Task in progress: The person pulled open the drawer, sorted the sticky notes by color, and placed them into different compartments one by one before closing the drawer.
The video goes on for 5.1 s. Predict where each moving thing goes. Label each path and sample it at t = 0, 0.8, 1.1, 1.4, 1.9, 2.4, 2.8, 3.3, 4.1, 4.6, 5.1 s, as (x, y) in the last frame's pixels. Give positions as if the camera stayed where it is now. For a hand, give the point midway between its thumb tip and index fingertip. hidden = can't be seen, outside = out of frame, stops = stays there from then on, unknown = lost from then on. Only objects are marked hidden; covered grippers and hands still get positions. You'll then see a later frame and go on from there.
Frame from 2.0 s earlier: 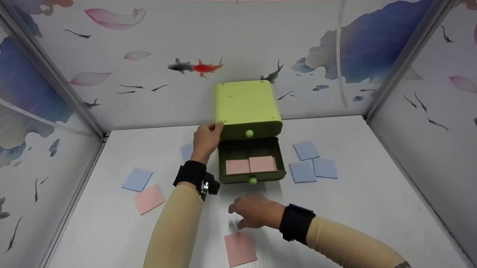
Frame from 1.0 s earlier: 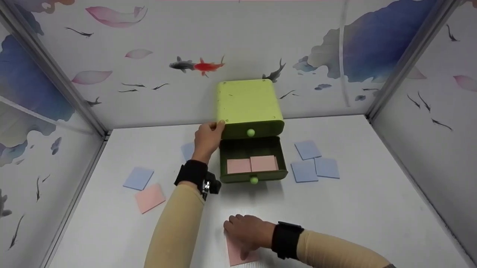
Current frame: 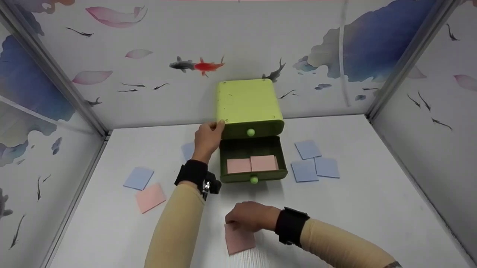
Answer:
pink sticky note pad: (240, 238) (243, 204) (243, 198) (242, 191) (242, 170) (237, 158) (235, 157) (234, 162) (229, 163) (237, 159) (237, 159)
right hand: (238, 226) (239, 194) (237, 188) (237, 180) (237, 161) (235, 150) (234, 147) (236, 159) (239, 165) (238, 161) (236, 174)

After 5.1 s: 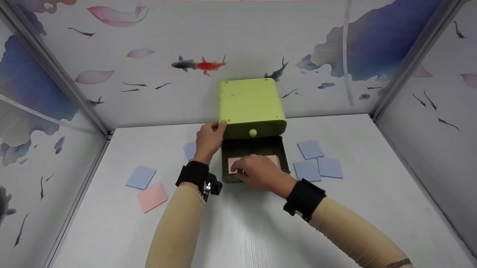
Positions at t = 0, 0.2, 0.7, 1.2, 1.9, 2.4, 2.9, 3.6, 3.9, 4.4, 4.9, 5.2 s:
green drawer with round knob: (253, 150) (253, 150) (253, 150) (253, 150) (257, 173) (256, 165) (254, 160) (254, 151) (252, 148) (252, 143) stops
right hand: (238, 174) (237, 184) (244, 208) (255, 200) (261, 189) (260, 182) (259, 176) (257, 167) (255, 163) (254, 158) stops

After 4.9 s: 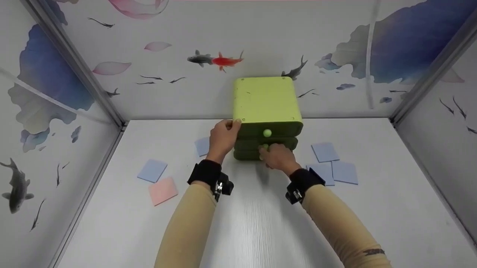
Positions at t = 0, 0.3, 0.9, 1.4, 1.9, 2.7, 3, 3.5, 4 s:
green drawer with round knob: (266, 142) (266, 142) (266, 142) (266, 143) (266, 143) (265, 146) (266, 155) (267, 166) (267, 167)
right hand: (266, 156) (266, 157) (265, 157) (273, 171) (271, 164) (270, 157) (270, 167) (272, 180) (272, 180)

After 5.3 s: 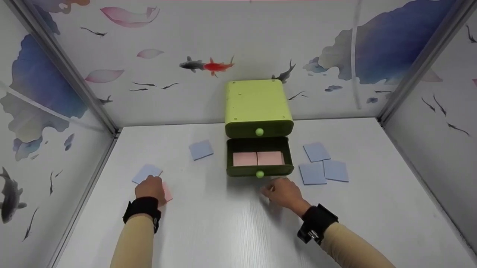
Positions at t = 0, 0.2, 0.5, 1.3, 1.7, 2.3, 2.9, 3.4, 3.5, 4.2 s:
pink sticky note pad: (164, 194) (165, 194) (167, 194) (175, 193) (188, 176) (214, 155) (247, 152) (250, 156) stops
left hand: (166, 193) (166, 193) (168, 192) (179, 183) (191, 165) (220, 143) (249, 142) (251, 150) stops

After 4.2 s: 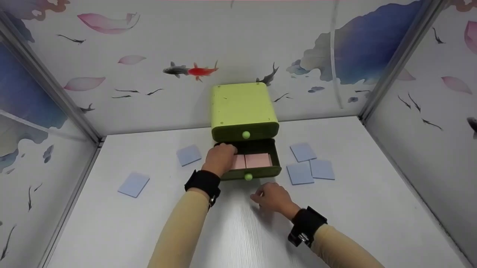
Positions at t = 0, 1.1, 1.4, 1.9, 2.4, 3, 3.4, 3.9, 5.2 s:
green drawer with round knob: (248, 170) (248, 170) (248, 171) (247, 163) (246, 152) (245, 146) stops
left hand: (238, 157) (219, 133) (220, 134) (220, 133) (220, 132) (220, 134) (220, 136) (221, 133) (220, 137)
right hand: (257, 199) (251, 190) (254, 186) (253, 178) (250, 164) (247, 158) (252, 169) (249, 170) (249, 166)

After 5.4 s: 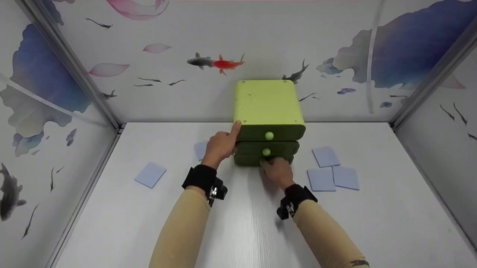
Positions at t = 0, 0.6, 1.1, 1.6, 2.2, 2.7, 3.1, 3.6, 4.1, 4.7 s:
green drawer with round knob: (262, 160) (262, 160) (263, 165) (265, 175) (266, 184) stops
right hand: (269, 167) (268, 167) (268, 175) (269, 188) (270, 198) (276, 203) (311, 194) (320, 182) (316, 182) (321, 183)

